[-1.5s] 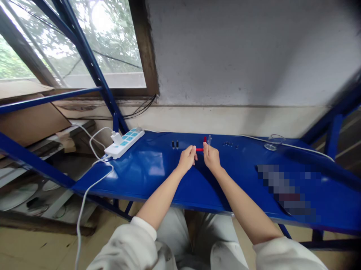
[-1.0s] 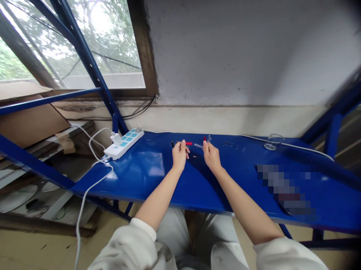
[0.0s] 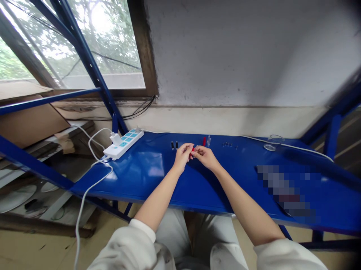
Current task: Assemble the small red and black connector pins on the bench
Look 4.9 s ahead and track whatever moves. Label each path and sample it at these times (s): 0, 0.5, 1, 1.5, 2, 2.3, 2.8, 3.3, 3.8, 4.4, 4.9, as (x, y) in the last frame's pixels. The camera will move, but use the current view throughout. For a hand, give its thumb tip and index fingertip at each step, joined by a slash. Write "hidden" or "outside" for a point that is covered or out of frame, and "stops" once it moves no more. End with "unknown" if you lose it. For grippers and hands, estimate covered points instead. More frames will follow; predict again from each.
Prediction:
red connector sleeve: (193, 151) (210, 149) (206, 145) stops
black connector sleeve: (177, 145) (177, 145) (177, 145) (177, 145) (177, 145) (177, 145) (176, 145) (189, 145) (192, 146) stops
clear connector tube: (177, 148) (177, 148) (177, 148) (177, 148) (177, 148) (177, 148) (186, 147) (196, 145) hidden hidden hidden
left hand: (193, 146)/(194, 146) (193, 154)/(194, 155) (194, 155)/(196, 157) (195, 155)/(197, 157) (196, 156)/(198, 158) (190, 153)/(190, 146) (179, 148)/(177, 139) (188, 146)/(189, 144) (192, 146)/(193, 145) (189, 144)/(190, 147) (187, 143)/(187, 150)
right hand: (193, 153)/(193, 154) (209, 151)/(210, 153) (206, 148)/(207, 150) (205, 146)/(206, 149) (210, 148)/(209, 148) (209, 148)/(209, 149) (208, 148)/(210, 152) (202, 144)/(201, 151) (201, 145)/(200, 150) (200, 147)/(198, 147) (197, 150)/(195, 148)

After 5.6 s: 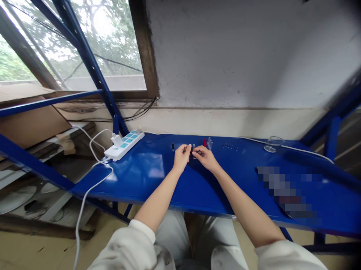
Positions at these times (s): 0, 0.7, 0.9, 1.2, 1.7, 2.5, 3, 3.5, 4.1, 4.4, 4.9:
black connector sleeve: (192, 152) (204, 152) (208, 150) (207, 150) (205, 149) (205, 149) (205, 149) hidden hidden hidden hidden
black connector sleeve: (173, 146) (173, 146) (173, 146) (173, 146) (173, 146) (173, 146) (172, 146) (174, 144) (187, 146) (189, 146) (192, 148)
clear connector tube: (194, 147) (206, 147) (209, 146) (209, 147) (208, 146) (209, 148) (210, 147) hidden hidden hidden hidden
left hand: (191, 145)/(191, 151) (193, 152)/(194, 156) (193, 154)/(194, 157) (194, 154)/(194, 157) (194, 155)/(195, 158) (176, 146)/(164, 141) (178, 146)/(166, 142) (178, 143)/(176, 143) (192, 146)/(192, 145) (193, 147)/(193, 145) (190, 145)/(190, 145)
right hand: (194, 153)/(193, 152) (202, 154)/(204, 155) (208, 153)/(210, 155) (206, 152)/(208, 154) (205, 152)/(207, 154) (209, 151)/(212, 153) (209, 153)/(212, 155) (202, 149)/(205, 155) (198, 148)/(197, 154) (199, 147)/(198, 152) (198, 149)/(197, 149)

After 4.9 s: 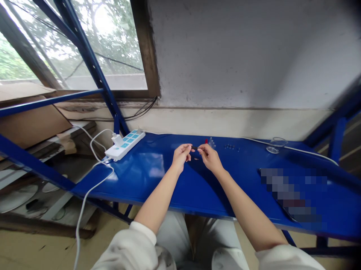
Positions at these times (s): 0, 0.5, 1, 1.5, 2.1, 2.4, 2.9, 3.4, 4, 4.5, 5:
black connector sleeve: (193, 149) (195, 148) (194, 149) (192, 150) (197, 149) (197, 149) (196, 149) (190, 146) (189, 145) (207, 150) (206, 150)
clear connector tube: hidden hidden hidden hidden hidden hidden hidden (198, 149) (207, 149) (212, 151) (211, 151)
left hand: (192, 146)/(192, 146) (194, 147)/(193, 147) (191, 145)/(192, 152) (189, 143)/(188, 155) (197, 150)/(196, 148) (195, 148)/(195, 147) (193, 146)/(194, 153) (194, 147)/(194, 145) (193, 147)/(191, 148) (209, 153)/(207, 153) (208, 155)/(205, 151)
right hand: (200, 150)/(199, 150) (201, 149)/(200, 153) (200, 150)/(199, 154) (199, 151)/(198, 155) (203, 148)/(203, 156) (202, 147)/(202, 156) (202, 149)/(202, 156) (202, 148)/(200, 151) (208, 155)/(207, 155) (213, 155)/(215, 158) (212, 156)/(214, 155)

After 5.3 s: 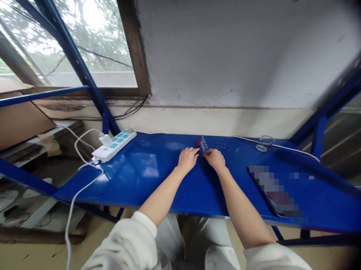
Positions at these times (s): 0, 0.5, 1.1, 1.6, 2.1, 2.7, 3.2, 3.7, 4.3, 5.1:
black connector sleeve: (198, 151) (192, 145) (193, 145) (193, 145) (186, 151) (186, 150) (166, 146) stops
clear connector tube: (204, 151) (201, 151) (198, 152) (197, 150) (191, 154) hidden hidden hidden (164, 150) (164, 150)
left hand: (198, 154)/(200, 149) (190, 147)/(192, 145) (194, 146)/(196, 139) (193, 145)/(196, 143) (188, 148)/(189, 147) (192, 151)/(190, 151) (168, 148)/(167, 149) (166, 151)/(165, 151) (196, 153)/(196, 146) (196, 154)/(199, 148)
right hand: (204, 155)/(206, 155) (201, 156)/(202, 157) (198, 155)/(200, 155) (197, 151)/(198, 152) (192, 154)/(193, 155) (192, 153)/(191, 153) (195, 151)/(194, 149) (207, 145)/(207, 145) (206, 155)/(207, 154) (204, 153)/(206, 152)

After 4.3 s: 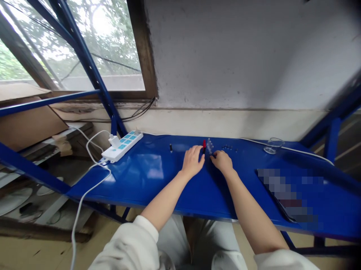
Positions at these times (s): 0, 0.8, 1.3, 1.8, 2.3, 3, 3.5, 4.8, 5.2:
black connector sleeve: hidden hidden (200, 151) (198, 150) (199, 149) (200, 153) (198, 153) (175, 148) (175, 147)
left hand: (202, 155)/(203, 147) (202, 156)/(205, 150) (203, 152)/(202, 152) (200, 150)/(199, 150) (200, 151)/(201, 143) (203, 155)/(203, 153) (203, 155)/(201, 154) (175, 146)/(175, 146) (175, 147)/(176, 145)
right hand: (212, 157)/(214, 155) (210, 155)/(212, 154) (211, 154)/(211, 154) (207, 156)/(207, 157) (207, 155)/(208, 157) (207, 156)/(206, 156) (204, 157)/(205, 158) (201, 156)/(199, 155) (205, 155)/(204, 154)

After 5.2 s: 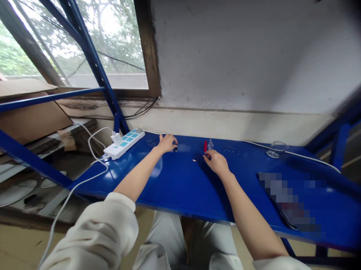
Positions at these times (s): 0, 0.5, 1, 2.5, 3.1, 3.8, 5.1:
red connector sleeve: (205, 148) (205, 148) (205, 148) (199, 152) (199, 150) (201, 146) (201, 154)
clear connector tube: (210, 146) (210, 146) (210, 146) (210, 148) (204, 152) (204, 153) hidden
left hand: (176, 146)/(177, 145) (176, 147)/(177, 145) (195, 152)/(200, 144) (196, 152)/(196, 153) (195, 151)/(195, 152) (196, 155)/(199, 142) (197, 153)/(199, 152)
right hand: (206, 156)/(205, 155) (210, 157)/(211, 159) (211, 156)/(213, 156) (210, 151)/(212, 152) (204, 156)/(205, 157) (205, 155)/(206, 156) (203, 155)/(202, 155)

